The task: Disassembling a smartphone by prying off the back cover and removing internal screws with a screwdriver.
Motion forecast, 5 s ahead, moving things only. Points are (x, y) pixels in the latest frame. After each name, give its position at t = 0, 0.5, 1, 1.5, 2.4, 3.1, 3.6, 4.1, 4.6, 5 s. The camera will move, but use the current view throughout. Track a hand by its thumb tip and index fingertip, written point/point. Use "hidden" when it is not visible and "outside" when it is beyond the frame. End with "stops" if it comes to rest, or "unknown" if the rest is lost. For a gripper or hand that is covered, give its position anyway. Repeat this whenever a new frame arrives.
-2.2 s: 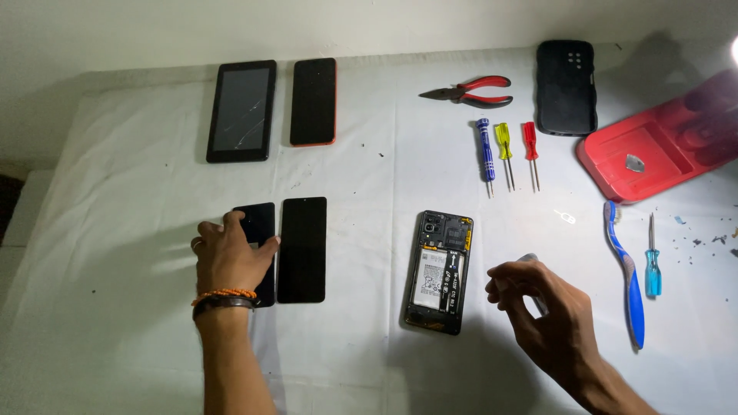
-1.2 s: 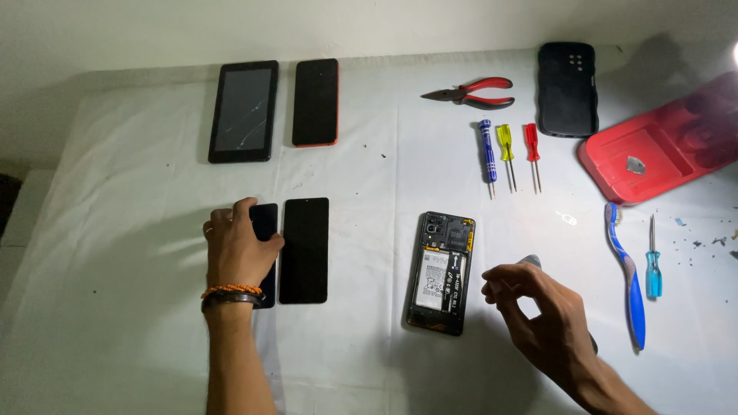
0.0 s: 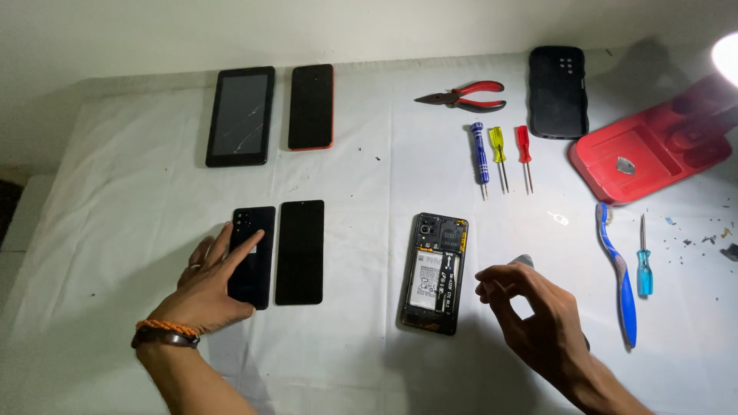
opened smartphone with exposed battery: (436, 273) (436, 273) (436, 273) (436, 267) (458, 259) (447, 249) (444, 248) (443, 248) (450, 263) (459, 258)
left hand: (242, 314)/(259, 232) (244, 310)/(256, 230) (313, 233)/(307, 203) (460, 304)/(426, 239) (444, 272)/(462, 243) (433, 283)/(454, 227) (429, 276)/(450, 227) (429, 274)/(450, 225) (448, 270)/(439, 216) (440, 272)/(435, 220)
right hand: (490, 284)/(482, 281) (489, 284)/(482, 279) (490, 283)/(481, 271) (478, 287)/(465, 271) (486, 280)/(473, 249) (446, 313)/(445, 298) (445, 310)/(443, 295) (445, 310)/(445, 297) (453, 310)/(450, 268) (473, 283)/(462, 253)

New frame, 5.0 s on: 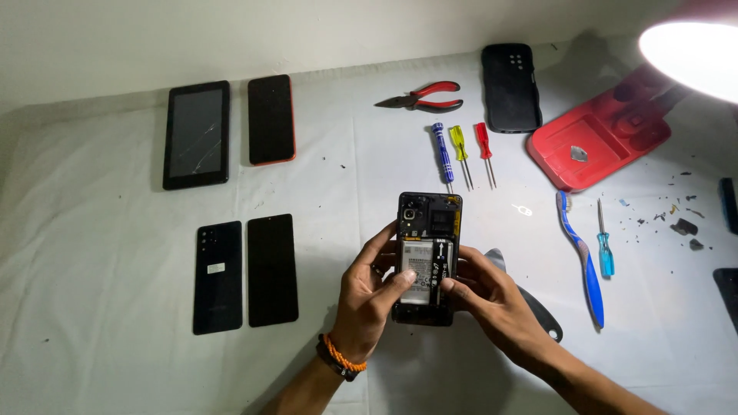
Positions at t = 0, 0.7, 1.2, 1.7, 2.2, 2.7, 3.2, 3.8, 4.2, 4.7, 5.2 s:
opened smartphone with exposed battery: (427, 258) (420, 277) (414, 265) (407, 285) (410, 282) (414, 277) stops
yellow-handled screwdriver: (460, 152) (460, 152) (460, 152) (460, 152) (460, 152) (460, 152) (460, 152) (476, 164) (449, 196) (444, 201) (490, 195)
left hand: (411, 273)/(402, 222) (409, 276)/(389, 236) (393, 259)/(377, 221) (392, 280)/(375, 239) (397, 278)/(379, 237) (389, 268)/(388, 234) (407, 270)/(392, 230) (421, 278)/(404, 224) (407, 216)/(411, 196) (413, 208)/(425, 204) (409, 208)/(423, 206)
right hand: (445, 281)/(433, 251) (447, 286)/(436, 255) (454, 272)/(437, 251) (446, 286)/(430, 271) (451, 281)/(432, 269) (447, 282)/(437, 261) (473, 154)/(474, 141) (471, 175)/(476, 173) (445, 202)/(449, 195) (441, 207)/(443, 196) (477, 203)/(474, 198)

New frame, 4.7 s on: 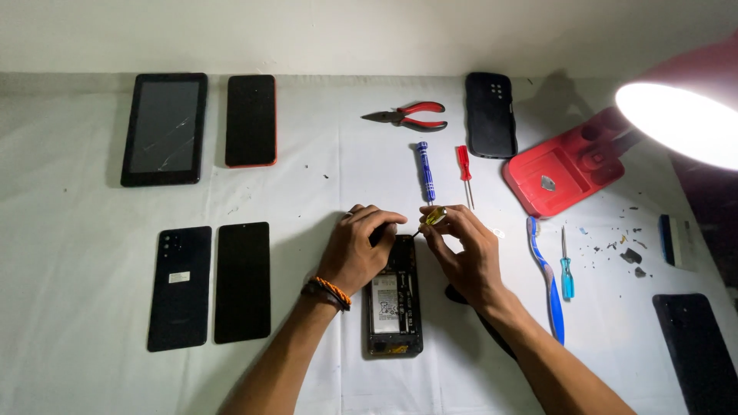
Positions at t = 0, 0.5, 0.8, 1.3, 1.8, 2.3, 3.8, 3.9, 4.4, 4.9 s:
yellow-handled screwdriver: (428, 221) (474, 220) (499, 310) (532, 303) (543, 289) (438, 217) (428, 224) (427, 225) (423, 226) (419, 228)
black plastic scraper: (483, 318) (483, 318) (483, 313) (519, 313) (518, 303) stops
right hand: (424, 227)/(427, 217) (462, 227)/(458, 221) (465, 329)/(499, 319) (509, 305)/(529, 320) (541, 295)/(525, 304) (435, 213)/(431, 198) (421, 221)/(415, 205) (417, 223)/(413, 206) (410, 227)/(416, 197) (425, 221)/(411, 204)

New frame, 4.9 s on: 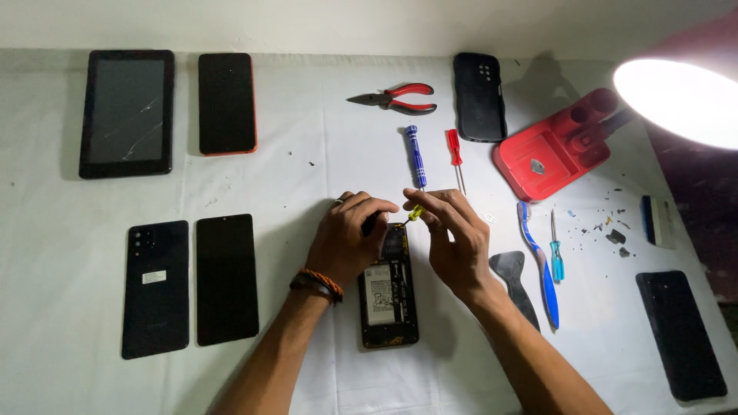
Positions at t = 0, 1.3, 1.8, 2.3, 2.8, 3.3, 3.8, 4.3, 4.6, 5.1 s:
left hand: (385, 215)/(397, 212) (420, 217)/(416, 207) (414, 213)/(418, 203) (413, 213)/(419, 205) (415, 213)/(419, 205) (416, 217)/(416, 205) (417, 220)/(419, 203) (402, 214)/(415, 199) (391, 214)/(412, 198) (392, 218)/(414, 200)
right hand: (419, 210)/(405, 191) (418, 207)/(414, 191) (417, 204)/(419, 178) (418, 206)/(420, 186) (416, 209)/(419, 185) (418, 209)/(422, 184) (418, 209)/(423, 188) (435, 204)/(427, 185) (434, 203)/(428, 182) (419, 210)/(421, 188)

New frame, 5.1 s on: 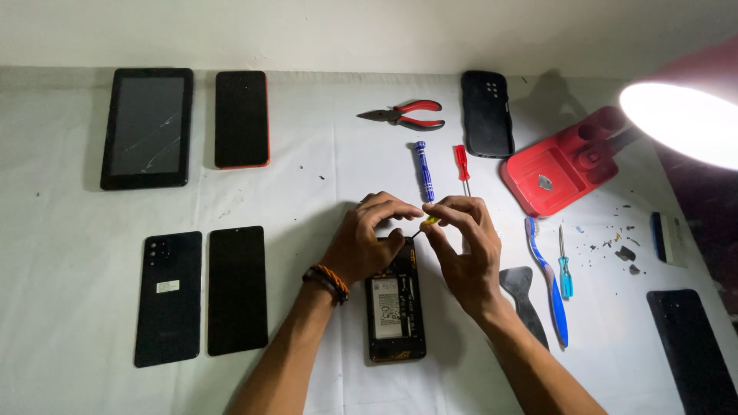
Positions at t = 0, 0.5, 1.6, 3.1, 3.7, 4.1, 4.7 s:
left hand: (399, 232)/(421, 215) (402, 244)/(428, 223) (412, 222)/(421, 211) (414, 225)/(424, 216) (415, 229)/(427, 223) (418, 231)/(426, 229) (423, 235)/(419, 229)
right hand: (426, 225)/(429, 203) (436, 222)/(433, 205) (452, 218)/(454, 201) (440, 219)/(434, 199) (427, 221)/(427, 201) (433, 218)/(427, 200) (429, 221)/(434, 198)

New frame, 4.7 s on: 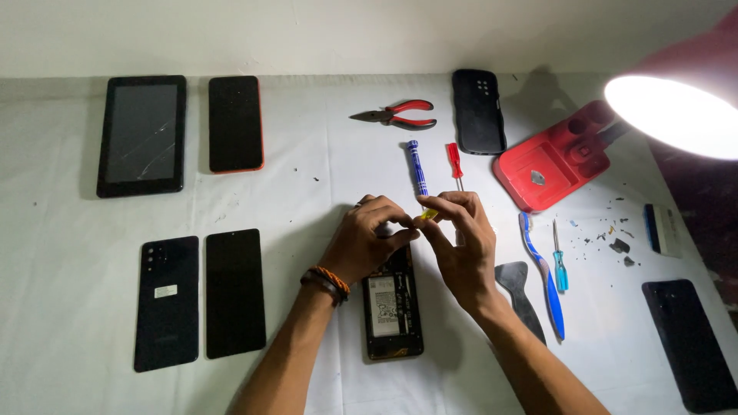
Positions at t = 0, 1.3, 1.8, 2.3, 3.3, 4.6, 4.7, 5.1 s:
left hand: (417, 233)/(414, 227) (394, 214)/(404, 209) stops
right hand: (423, 219)/(426, 196) (432, 219)/(422, 196) (420, 223)/(417, 202) (429, 221)/(419, 204) (433, 222)/(424, 206) (418, 226)/(408, 211) (418, 227)/(408, 211) (416, 220)/(411, 201)

